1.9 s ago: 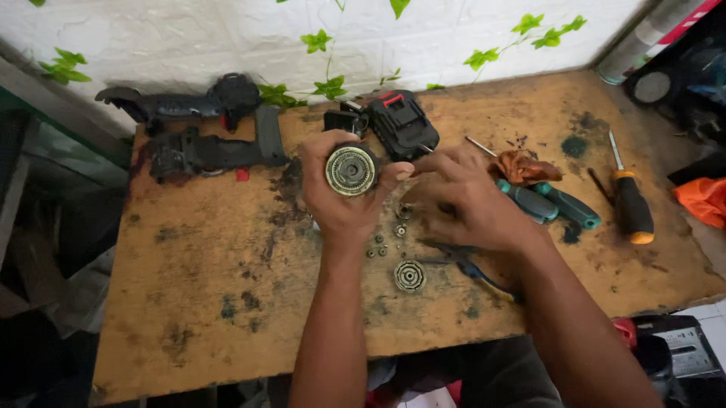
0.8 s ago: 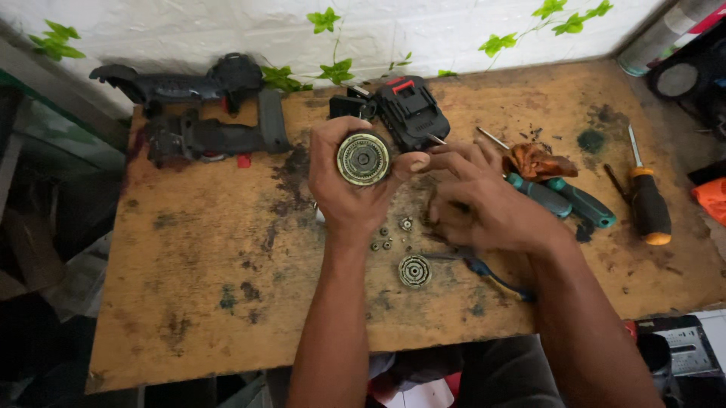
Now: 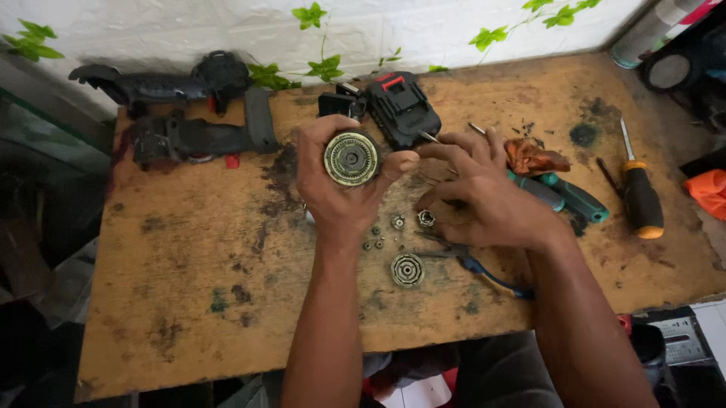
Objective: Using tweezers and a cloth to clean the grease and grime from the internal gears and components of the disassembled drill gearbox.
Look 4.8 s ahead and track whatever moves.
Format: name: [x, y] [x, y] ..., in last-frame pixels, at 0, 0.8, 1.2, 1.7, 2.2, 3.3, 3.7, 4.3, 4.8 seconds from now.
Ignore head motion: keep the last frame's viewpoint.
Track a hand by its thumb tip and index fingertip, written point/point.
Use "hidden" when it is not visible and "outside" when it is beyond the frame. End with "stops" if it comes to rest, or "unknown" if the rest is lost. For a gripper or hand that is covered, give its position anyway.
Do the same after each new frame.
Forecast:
small round metal hub: [425, 219] [425, 214] [424, 211] [426, 210] [424, 209] [422, 209] [420, 209] [423, 206] [426, 204]
right hand: [430, 228]/[421, 214] [420, 226]/[423, 205] [427, 216]/[423, 202] [428, 221]/[424, 200] [427, 223]/[422, 201] [425, 220]/[423, 208] [423, 220]/[419, 217] [426, 223]/[431, 206] [421, 217]/[424, 200]

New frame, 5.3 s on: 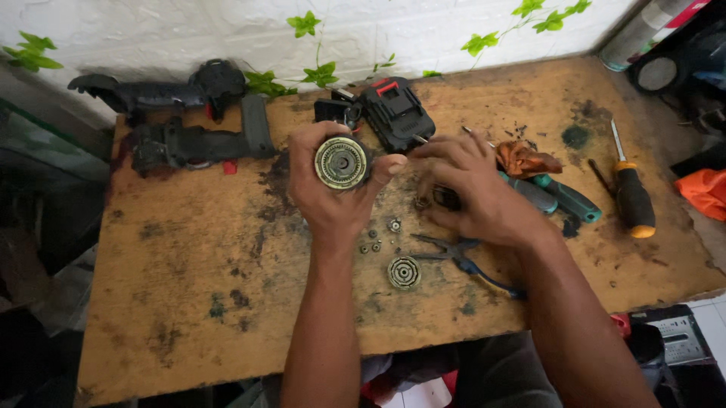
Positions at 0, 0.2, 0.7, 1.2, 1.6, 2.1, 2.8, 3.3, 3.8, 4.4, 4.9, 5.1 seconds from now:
small round metal hub: [421, 204] [422, 201] [423, 204] [418, 210] [416, 210] [413, 210] [412, 211] hidden hidden [446, 210] [431, 213] [429, 215]
right hand: [417, 211]/[418, 194] [428, 216]/[424, 188] [415, 212]/[428, 200] [423, 221]/[409, 214] [415, 209]/[406, 204] [416, 217]/[416, 210] [415, 223]/[414, 212] [413, 229]/[409, 213] [415, 227]/[406, 208] [413, 224]/[419, 216] [427, 224]/[425, 203] [428, 227]/[420, 208]

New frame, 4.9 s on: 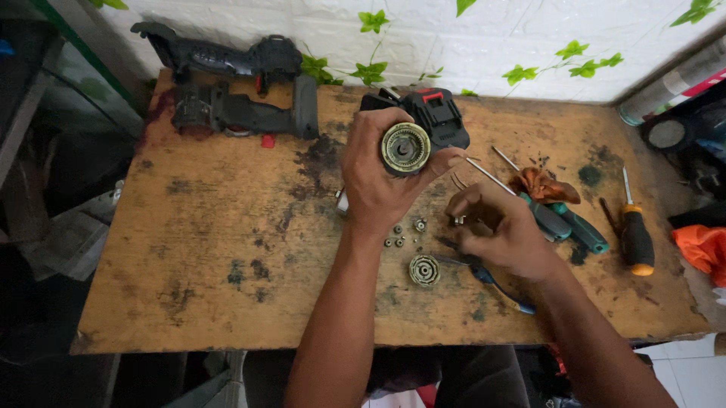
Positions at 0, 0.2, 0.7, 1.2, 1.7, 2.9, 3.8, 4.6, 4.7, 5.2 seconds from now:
black cylindrical gearbox housing: [405, 148] [405, 149] [405, 149] [431, 167] [455, 188] [455, 191] [450, 187] stops
small round metal hub: [459, 220] [458, 221] [458, 223] [461, 209] [479, 192] [484, 204] [490, 196] stops
left hand: [456, 158]/[404, 123] [459, 159]/[407, 124] [457, 159]/[406, 126] [471, 174]/[441, 141] [474, 210]/[473, 175] [470, 210]/[476, 182] [475, 204]/[482, 182] [473, 206]/[480, 180] stops
right hand: [453, 230]/[456, 210] [455, 233]/[451, 214] [453, 230]/[458, 218] [460, 218]/[468, 199] [475, 205]/[503, 188] [485, 210]/[510, 206] [493, 210]/[529, 201] [492, 203]/[506, 187] [494, 201]/[503, 188] [489, 202]/[500, 187]

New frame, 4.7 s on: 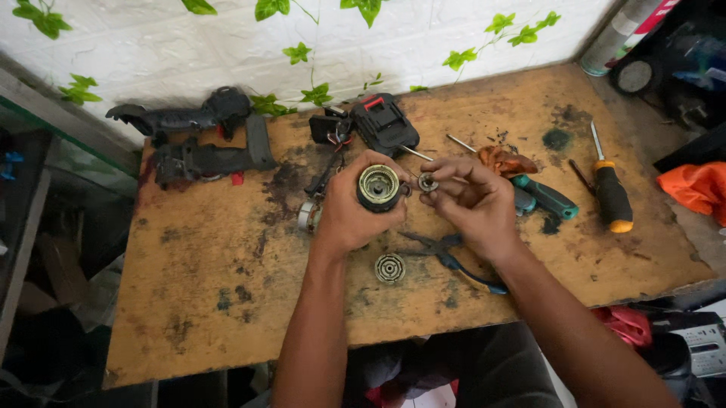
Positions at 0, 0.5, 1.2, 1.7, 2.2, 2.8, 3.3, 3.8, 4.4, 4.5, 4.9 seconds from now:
black cylindrical gearbox housing: [378, 187] [375, 186] [376, 188] [321, 166] [324, 170] [342, 176] [341, 176] [345, 175] [350, 175] [351, 177] [384, 192]
small round metal hub: [428, 182] [427, 184] [411, 211] stops
small notched metal ring: [405, 189] [403, 190] [388, 192] [378, 193] [418, 181] [480, 162] [555, 149] [545, 164] [515, 172] [514, 175] [444, 192]
left hand: [406, 200]/[401, 173] [403, 199]/[399, 176] [408, 205]/[403, 178] [355, 160]/[338, 148] [354, 156]/[336, 148] [374, 171]/[360, 158] [371, 170]/[358, 159] [373, 172]/[361, 157] [380, 175]/[366, 160] [378, 173]/[366, 158] [411, 195]/[394, 166]
right hand: [432, 191]/[437, 177] [430, 192]/[435, 176] [419, 229]/[426, 220] [424, 195]/[418, 188] [383, 202]/[384, 191] [489, 173]/[497, 159] [558, 171]/[580, 144] [546, 173]/[555, 152] [529, 182]/[527, 150] [529, 183]/[525, 153] [446, 208]/[459, 183]

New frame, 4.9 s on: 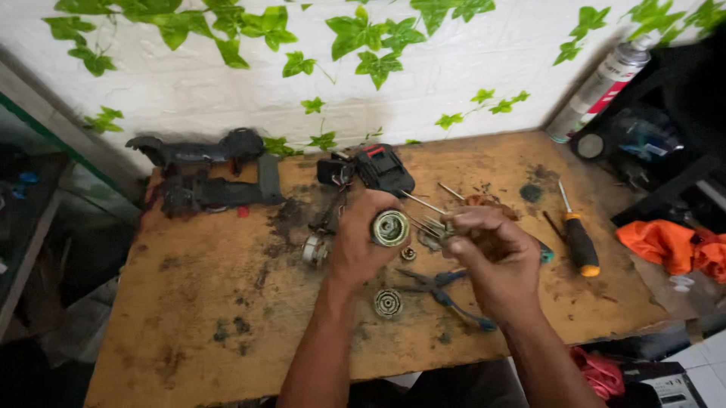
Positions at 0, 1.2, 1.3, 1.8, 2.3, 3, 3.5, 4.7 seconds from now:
black cylindrical gearbox housing: [389, 229] [393, 231] [393, 232] [394, 232] [394, 233] [394, 234] [401, 233] [400, 241]
small notched metal ring: [447, 230] [393, 233] [394, 233] [395, 234] [397, 235] [396, 236] hidden hidden
left hand: [412, 233]/[399, 206] [426, 253]/[409, 213] [427, 255]/[410, 212] [424, 255]/[409, 211] [427, 247]/[411, 215] [414, 245]/[412, 210] [412, 243]/[394, 198] [421, 261]/[407, 213]
right hand: [447, 245]/[458, 224] [406, 241]/[391, 234] [408, 244]/[396, 237] [403, 246]/[395, 230] [401, 246]/[403, 241] [400, 253]/[398, 244] [384, 252]/[398, 202] [385, 259]/[399, 203]

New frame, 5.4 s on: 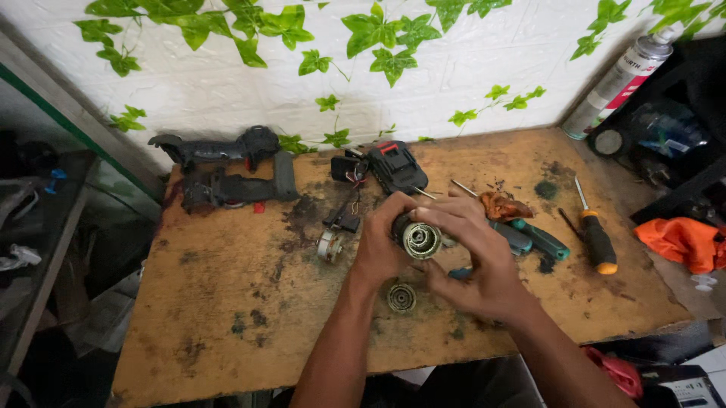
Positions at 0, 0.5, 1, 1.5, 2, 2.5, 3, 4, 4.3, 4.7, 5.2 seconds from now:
black cylindrical gearbox housing: [417, 237] [417, 238] [416, 231] [421, 222] [420, 221] [415, 238] [411, 237] [410, 236] [412, 235] [400, 233] [400, 234]
wide metal ring gear: hidden hidden hidden hidden hidden hidden hidden [421, 240] [425, 240] [478, 232] [492, 234]
left hand: [432, 232]/[422, 217] [442, 263]/[419, 217] [431, 227]/[418, 211] [414, 218]/[410, 203] [415, 224]/[411, 204] [431, 275]/[425, 215] [440, 265]/[416, 216] [429, 235]/[419, 219] [422, 232]/[416, 218] [418, 225]/[406, 213] [427, 225]/[406, 218]
right hand: [425, 256]/[419, 206] [402, 265]/[436, 227] [415, 252]/[427, 209] [433, 238]/[439, 197] [432, 238]/[441, 195] [412, 261]/[419, 213] [408, 260]/[431, 205] [420, 259]/[424, 255] [429, 262]/[431, 257] [491, 253]/[489, 244] [508, 249]/[491, 235]

